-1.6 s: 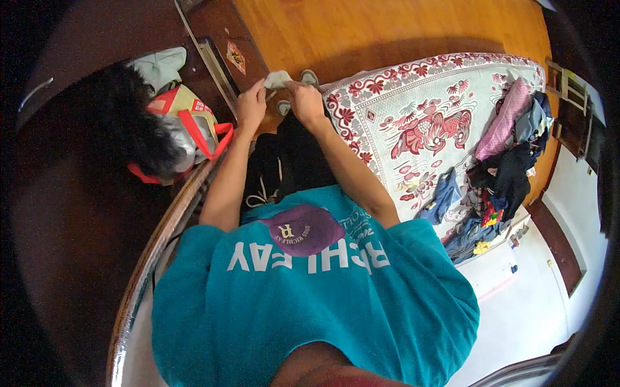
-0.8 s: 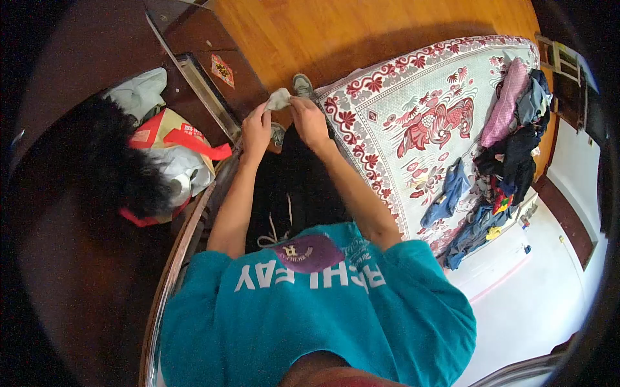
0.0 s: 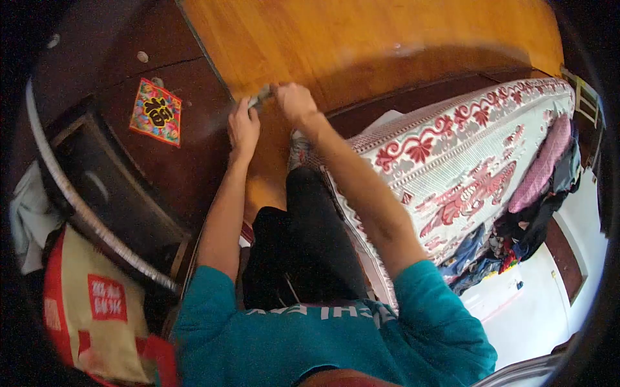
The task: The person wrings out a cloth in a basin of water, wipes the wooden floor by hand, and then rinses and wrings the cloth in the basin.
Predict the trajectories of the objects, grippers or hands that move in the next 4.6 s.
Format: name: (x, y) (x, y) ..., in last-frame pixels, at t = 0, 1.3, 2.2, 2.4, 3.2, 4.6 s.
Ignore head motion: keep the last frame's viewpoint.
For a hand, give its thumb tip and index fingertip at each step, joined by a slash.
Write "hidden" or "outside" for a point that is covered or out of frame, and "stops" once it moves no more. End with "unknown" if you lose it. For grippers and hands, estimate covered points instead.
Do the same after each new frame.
pale grey-green cleaning cloth: (260, 96) (270, 61) (319, 83) (335, 54) (278, 116) (425, 124)
left hand: (251, 105)/(251, 97) (270, 74)/(266, 61) (309, 97)/(316, 87) (327, 61)/(331, 51) (274, 133)/(272, 120) (369, 130)/(374, 98)
right hand: (286, 97)/(279, 88) (289, 72)/(279, 67) (341, 94)/(323, 92) (356, 69)/(336, 58) (300, 116)/(292, 117) (450, 209)/(456, 171)

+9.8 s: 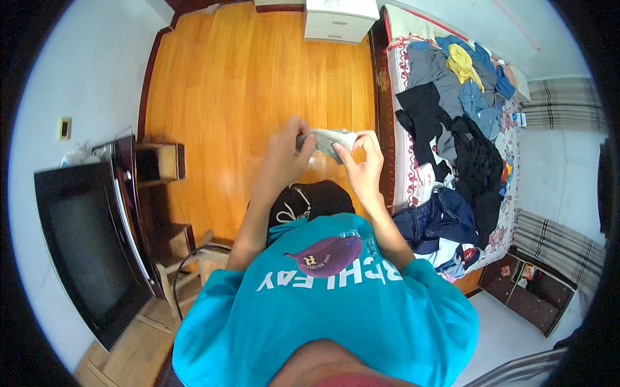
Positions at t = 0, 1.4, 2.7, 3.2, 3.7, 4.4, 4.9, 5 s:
pale grey-green cleaning cloth: (329, 140) outside outside outside outside outside stops
left hand: (313, 135)/(305, 134) outside outside outside outside outside outside outside
right hand: (339, 145)/(355, 150) outside outside outside outside outside outside outside

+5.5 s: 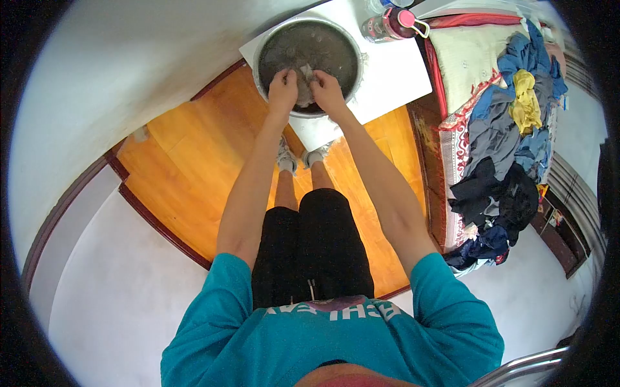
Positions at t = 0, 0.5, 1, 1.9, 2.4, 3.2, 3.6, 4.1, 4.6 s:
pale grey-green cleaning cloth: (304, 86) (307, 62) (307, 59) (316, 85) (354, 174) (405, 209) (428, 144) (419, 106) (419, 106)
left hand: (293, 72)/(290, 70) (292, 54)/(303, 59) (298, 56)/(310, 65) (303, 97)/(303, 86) (356, 185)/(367, 170) (413, 217)/(413, 199) (433, 179)/(416, 132) (416, 126)/(397, 118) (443, 130)/(426, 127)
right hand: (312, 82)/(309, 76) (308, 68)/(312, 61) (307, 62)/(313, 71) (311, 102)/(321, 94) (357, 196)/(368, 176) (409, 227)/(418, 217) (432, 177)/(446, 158) (416, 148)/(403, 129) (418, 144)/(411, 127)

